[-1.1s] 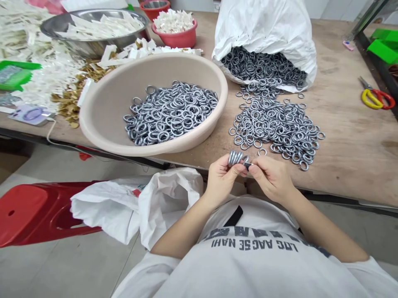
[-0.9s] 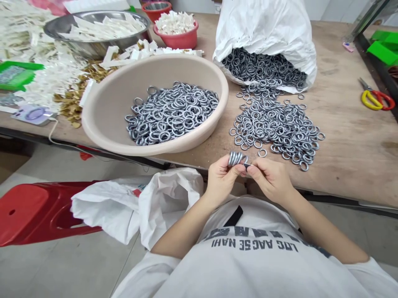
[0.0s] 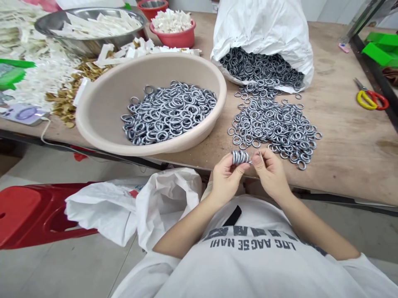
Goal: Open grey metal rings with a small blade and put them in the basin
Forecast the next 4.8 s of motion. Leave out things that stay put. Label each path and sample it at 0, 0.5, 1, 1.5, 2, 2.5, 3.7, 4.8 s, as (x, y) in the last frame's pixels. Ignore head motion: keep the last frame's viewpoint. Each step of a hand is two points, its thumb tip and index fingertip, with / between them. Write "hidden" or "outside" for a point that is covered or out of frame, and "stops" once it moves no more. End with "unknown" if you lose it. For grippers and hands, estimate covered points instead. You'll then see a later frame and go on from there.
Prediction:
small blade with white handle: (261, 157) (263, 152) (252, 163) (247, 147) (251, 143) (259, 150) (247, 161) (162, 70)
stacked row of grey metal rings: (240, 156) (244, 161) (240, 159) (219, 154) (219, 152) (241, 155) (236, 156) (131, 103)
left hand: (249, 164)/(247, 163) (254, 170)/(253, 169) (249, 167)/(247, 164) (228, 158)/(226, 158) (229, 152)/(227, 155) (251, 160)/(249, 162) (245, 162)/(242, 161) (111, 94)/(107, 82)
right hand: (253, 155)/(254, 161) (255, 156)/(255, 161) (251, 169)/(256, 176) (245, 152)/(248, 145) (251, 146)/(252, 144) (251, 152)/(249, 154) (248, 165)/(249, 169) (141, 91)/(158, 74)

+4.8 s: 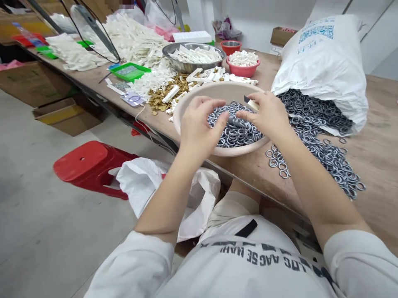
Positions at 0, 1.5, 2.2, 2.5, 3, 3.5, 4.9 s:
small blade with white handle: (251, 103) (299, 173) (287, 187) (282, 178) (287, 170) (285, 173) (289, 172)
small bunch of grey metal rings: hidden (286, 181) (283, 184) (277, 185) (273, 188) (267, 181) (271, 185)
left hand: (229, 115)/(226, 106) (288, 176)/(283, 187) (285, 177)/(279, 186) (280, 180)/(273, 190) (275, 182)/(273, 191) (269, 176)/(273, 179) (275, 181)/(273, 183)
right hand: (234, 113)/(245, 103) (297, 177)/(292, 176) (286, 190)/(294, 201) (281, 179)/(288, 190) (277, 172)/(280, 173) (283, 175)/(286, 171) (285, 176)/(286, 179)

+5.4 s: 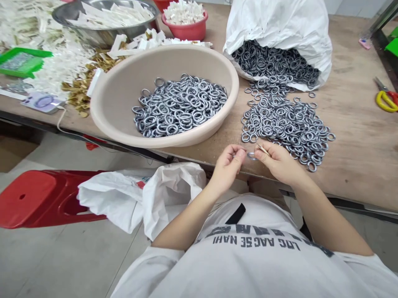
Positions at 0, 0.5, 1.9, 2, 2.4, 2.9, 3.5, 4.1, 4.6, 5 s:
small blade with white handle: (263, 150) (262, 148) (245, 166) (254, 150) (252, 139) (253, 162) (266, 149) (247, 153) (247, 139) (264, 144)
small bunch of grey metal rings: (242, 160) (246, 155) (241, 161) (246, 169) (231, 160) (243, 163) (242, 168) (239, 167) (228, 163) (229, 165)
left hand: (243, 151)/(243, 153) (252, 159)/(247, 164) (241, 151)/(241, 166) (245, 156)/(245, 173) (231, 148)/(237, 150) (245, 147)/(243, 158) (244, 150)/(242, 167) (244, 154)/(241, 169) (231, 148)/(231, 155) (234, 147)/(234, 156)
right hand: (254, 151)/(258, 159) (253, 151)/(248, 153) (245, 169)/(254, 174) (254, 154)/(259, 163) (252, 143)/(256, 140) (243, 163)/(244, 162) (256, 152)/(254, 158) (248, 155)/(256, 164) (249, 143)/(251, 139) (256, 146)/(257, 148)

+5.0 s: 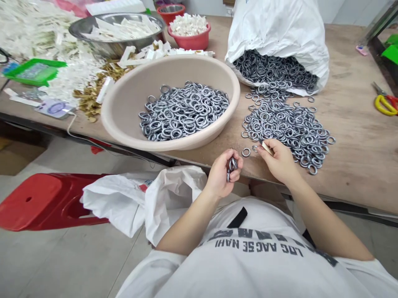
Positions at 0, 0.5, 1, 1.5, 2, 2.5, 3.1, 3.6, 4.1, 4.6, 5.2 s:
small blade with white handle: (266, 147) (269, 157) (262, 161) (258, 152) (249, 165) (250, 152) (255, 149) (265, 147) (252, 157) (244, 131) (259, 151)
small bunch of grey metal rings: (231, 166) (248, 170) (250, 167) (249, 167) (244, 167) (228, 169) (227, 160) (246, 168) (245, 168) (227, 166) (243, 164)
grey metal ring: (246, 152) (246, 152) (246, 152) (246, 152) (246, 152) (245, 152) (249, 152) (250, 161) (247, 162) hidden hidden
grey metal ring: (255, 149) (254, 156) (255, 156) (251, 163) (247, 160) hidden hidden hidden hidden hidden hidden
left hand: (236, 149)/(236, 158) (249, 154)/(257, 168) (255, 159)/(251, 169) (254, 160)/(249, 173) (250, 163)/(244, 172) (234, 158)/(239, 163) (242, 152)/(240, 154) (249, 154)/(247, 168) (250, 156)/(247, 169) (230, 152)/(235, 149) (244, 150)/(245, 162)
right hand: (258, 149)/(259, 151) (258, 154)/(257, 156) (249, 161)/(253, 162) (255, 155)/(252, 158) (247, 171)/(254, 174) (245, 156)/(249, 148) (249, 152)/(253, 157) (257, 149)/(254, 154) (253, 157)/(260, 164) (246, 132)/(247, 130) (250, 156)/(249, 153)

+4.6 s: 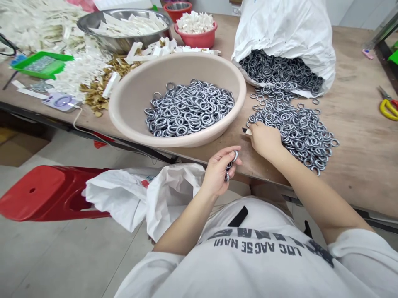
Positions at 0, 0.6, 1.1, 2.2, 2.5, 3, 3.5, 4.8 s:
small blade with white handle: (248, 131) (264, 151) (252, 163) (271, 151) (265, 154) (255, 165) (249, 162) (278, 150)
small bunch of grey metal rings: (231, 165) (247, 164) (247, 165) (255, 166) (255, 171) (250, 166) (245, 166) (248, 159)
left hand: (235, 152)/(239, 149) (249, 150)/(249, 162) (250, 149)/(248, 161) (257, 151)/(259, 162) (261, 153)/(258, 167) (251, 150)/(251, 164) (247, 151)/(246, 164) (258, 148)/(260, 154)
right hand: (250, 132)/(251, 130) (255, 155)/(253, 153) (249, 170)/(258, 173) (259, 152)/(259, 154) (256, 158)/(257, 156) (253, 168)/(261, 171) (250, 162)/(256, 170) (270, 147)/(265, 153)

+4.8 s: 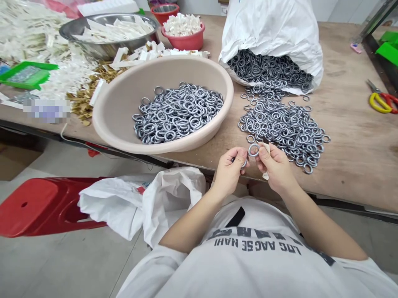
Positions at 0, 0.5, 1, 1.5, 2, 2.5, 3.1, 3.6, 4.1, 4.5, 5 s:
small blade with white handle: (267, 150) (269, 157) (264, 149) (249, 166) (248, 142) (263, 150) (265, 156) (252, 162) (261, 142) (269, 142) (266, 150)
small bunch of grey metal rings: (238, 161) (238, 164) (247, 169) (243, 167) (233, 166) (239, 166) (249, 170) (245, 169) (242, 169) (236, 162) (242, 161)
grey metal ring: (254, 150) (254, 158) (250, 164) (247, 160) hidden hidden hidden hidden hidden hidden hidden
grey metal ring: hidden hidden hidden hidden hidden (256, 163) (252, 160) (251, 157) (246, 163) hidden hidden
grey metal ring: hidden hidden hidden hidden hidden hidden hidden hidden hidden (256, 146) (256, 159)
left hand: (247, 149)/(251, 155) (252, 156)/(254, 159) (251, 152)/(249, 167) (247, 150)/(247, 163) (233, 149)/(233, 163) (253, 161)/(254, 166) (252, 157)/(253, 167) (250, 154)/(250, 165) (246, 160)/(251, 168) (244, 152)/(244, 154) (253, 156)/(253, 162)
right hand: (258, 147)/(256, 154) (256, 157)/(257, 148) (256, 153)/(255, 157) (247, 172)/(255, 175) (249, 144)/(253, 141) (257, 153)/(260, 160) (251, 158)/(252, 154) (251, 168)/(260, 174) (257, 146)/(263, 141) (259, 144)/(261, 152) (258, 151)/(262, 161)

